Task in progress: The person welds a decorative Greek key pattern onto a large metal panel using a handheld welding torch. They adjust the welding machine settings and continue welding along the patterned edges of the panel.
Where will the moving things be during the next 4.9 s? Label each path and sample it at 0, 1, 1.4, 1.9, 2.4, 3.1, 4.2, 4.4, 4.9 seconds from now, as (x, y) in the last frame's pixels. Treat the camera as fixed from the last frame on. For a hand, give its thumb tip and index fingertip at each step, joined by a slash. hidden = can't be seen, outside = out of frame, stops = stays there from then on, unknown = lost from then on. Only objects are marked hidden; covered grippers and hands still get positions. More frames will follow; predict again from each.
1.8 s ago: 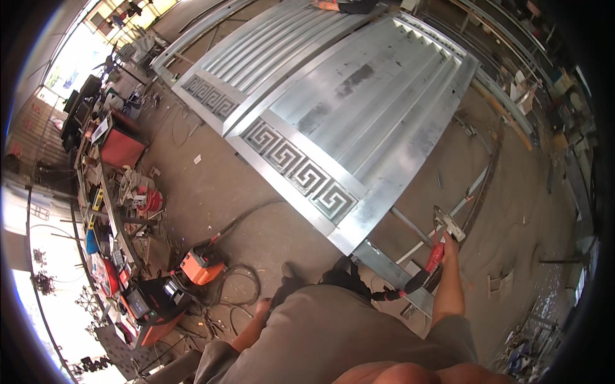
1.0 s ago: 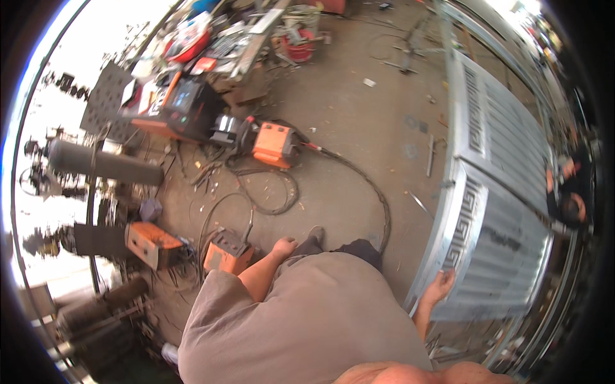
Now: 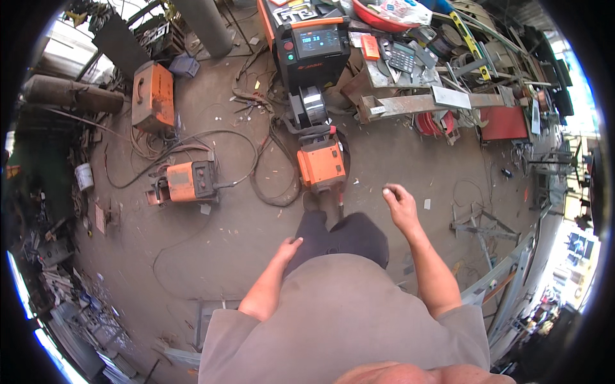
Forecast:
left hand: (301, 239)/(296, 239) (365, 210)/(342, 222) (363, 209)/(339, 221) stops
right hand: (385, 191)/(385, 188) (318, 53)/(318, 45) (317, 53)/(317, 45) (315, 64)/(315, 56) (314, 65)/(314, 57) (319, 64)/(319, 55) (320, 65)/(321, 55) (323, 66)/(325, 57) (326, 65)/(327, 56)

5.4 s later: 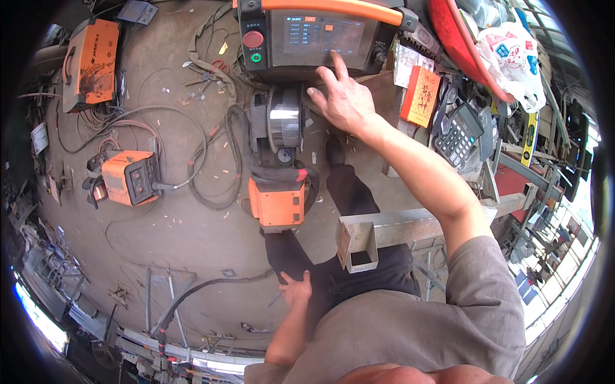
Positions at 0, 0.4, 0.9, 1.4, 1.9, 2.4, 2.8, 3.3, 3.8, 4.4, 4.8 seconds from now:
left hand: (307, 273)/(279, 274) (307, 273)/(278, 274) (306, 273)/(278, 273) (285, 272)/(261, 267) (262, 288)/(253, 282) (316, 300)/(319, 291) (351, 291)/(354, 283) (373, 301)/(378, 291) (345, 330)/(344, 324) (294, 375)/(296, 371) (291, 370)/(300, 369)
right hand: (312, 93)/(321, 73) (323, 92)/(333, 72) (328, 114)/(336, 92) (336, 238)/(336, 229) (339, 269)/(346, 246) (366, 222)/(363, 207) (336, 251)/(330, 235) (323, 291)/(316, 279) (283, 322)/(279, 308) (227, 331)/(225, 323) (251, 368)/(251, 363)

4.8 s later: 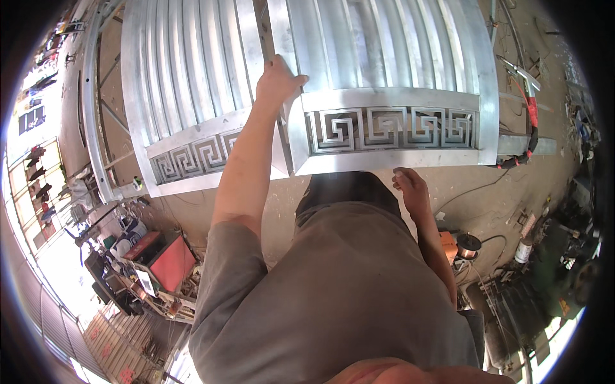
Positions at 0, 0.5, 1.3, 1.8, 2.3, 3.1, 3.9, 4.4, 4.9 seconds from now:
left hand: (303, 79)/(279, 65) (308, 85)/(295, 49) (300, 48)/(278, 24) (297, 26)/(278, 14) (297, 22)/(274, 12) (300, 58)/(271, 55) stops
right hand: (399, 174)/(394, 172) (377, 158)/(375, 156) (405, 142)/(400, 138) (409, 133)/(404, 130) (413, 120)/(407, 118) (308, 78)/(314, 71) (305, 84)/(315, 75) (310, 89)/(318, 79) (334, 88)/(332, 79)

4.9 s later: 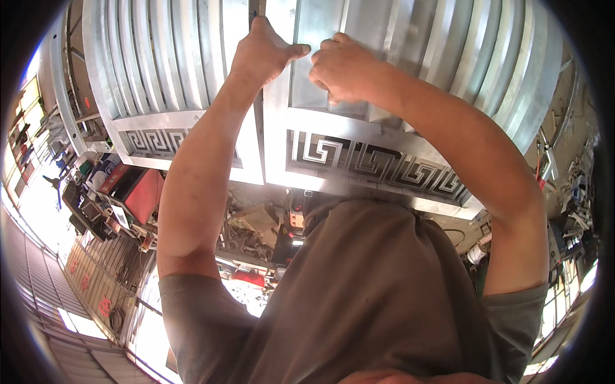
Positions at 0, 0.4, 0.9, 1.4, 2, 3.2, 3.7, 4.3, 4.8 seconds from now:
handheld welding torch with red grip: (549, 161) (549, 161) (549, 161) (541, 156) (549, 203) (406, 55) (389, 63) (389, 68) (386, 72)
left hand: (307, 52)/(269, 37) (307, 51)/(267, 35) (295, 51)/(260, 37) (276, 50)/(257, 41) (294, 50)/(252, 30) (307, 45)/(273, 31) (307, 48)/(268, 28) (307, 49)/(266, 28) (306, 49)/(262, 25)
right hand: (337, 103)/(338, 91) (339, 102)/(340, 95) (549, 158)/(554, 150) (526, 179)/(532, 168) (531, 206)/(539, 205) (433, 99)/(403, 69) (411, 96)/(391, 81) (409, 98)/(393, 84) (407, 102)/(387, 86)

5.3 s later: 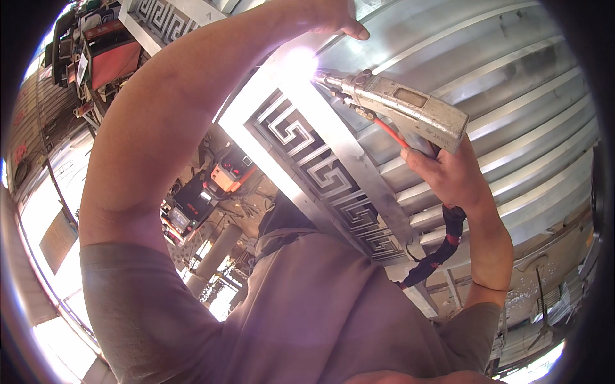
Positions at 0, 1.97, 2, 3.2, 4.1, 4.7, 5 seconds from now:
handheld welding torch with red grip: (410, 113) (423, 125) (426, 125) (441, 169) (432, 158) (483, 204) (474, 267)
left hand: (357, 34)/outside (363, 37)/outside (363, 37)/outside (370, 75)/(367, 46) (371, 78)/(364, 61) (374, 68)/(370, 54) (380, 56)/(388, 39)
right hand: (407, 155)/(403, 123) (419, 167)/(415, 134) (421, 170)/(418, 137) (433, 204)/(436, 169) (424, 191)/(424, 162) (474, 242)/(469, 215) (465, 324)/(467, 268)

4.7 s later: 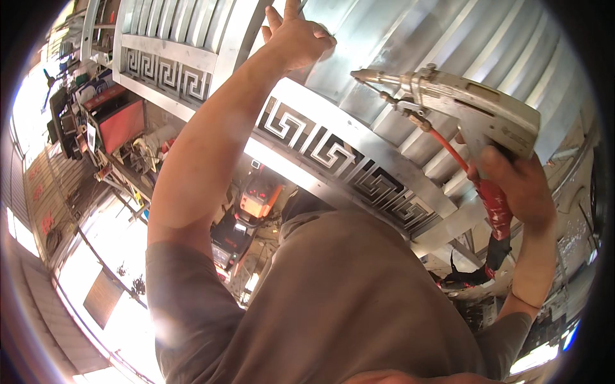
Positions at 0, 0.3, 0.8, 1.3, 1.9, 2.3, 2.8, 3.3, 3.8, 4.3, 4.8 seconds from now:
handheld welding torch with red grip: (473, 111) (489, 172) (400, 148) (307, 38) (307, 31) (314, 36) (310, 39) (307, 40) (314, 43) (309, 40) (321, 51)
left hand: (333, 46)/(327, 37) (329, 32)/(331, 16) (353, 44)/(373, 21) (344, 51)/(368, 39) (351, 41)/(366, 36) (361, 33)/(376, 35) (362, 30)/(365, 36) (324, 18)/(342, 18) (325, 24)/(344, 26) (320, 27)/(343, 21) (352, 35)/(377, 28)
right hand: (481, 150)/(469, 133) (505, 235)/(488, 183) (335, 182)/(422, 188) (267, 46)/(311, 78) (270, 37)/(317, 65) (279, 42)/(323, 69) (270, 51)/(321, 68) (269, 52)/(320, 61) (269, 59)/(325, 72) (272, 51)/(315, 71) (277, 63)/(334, 80)

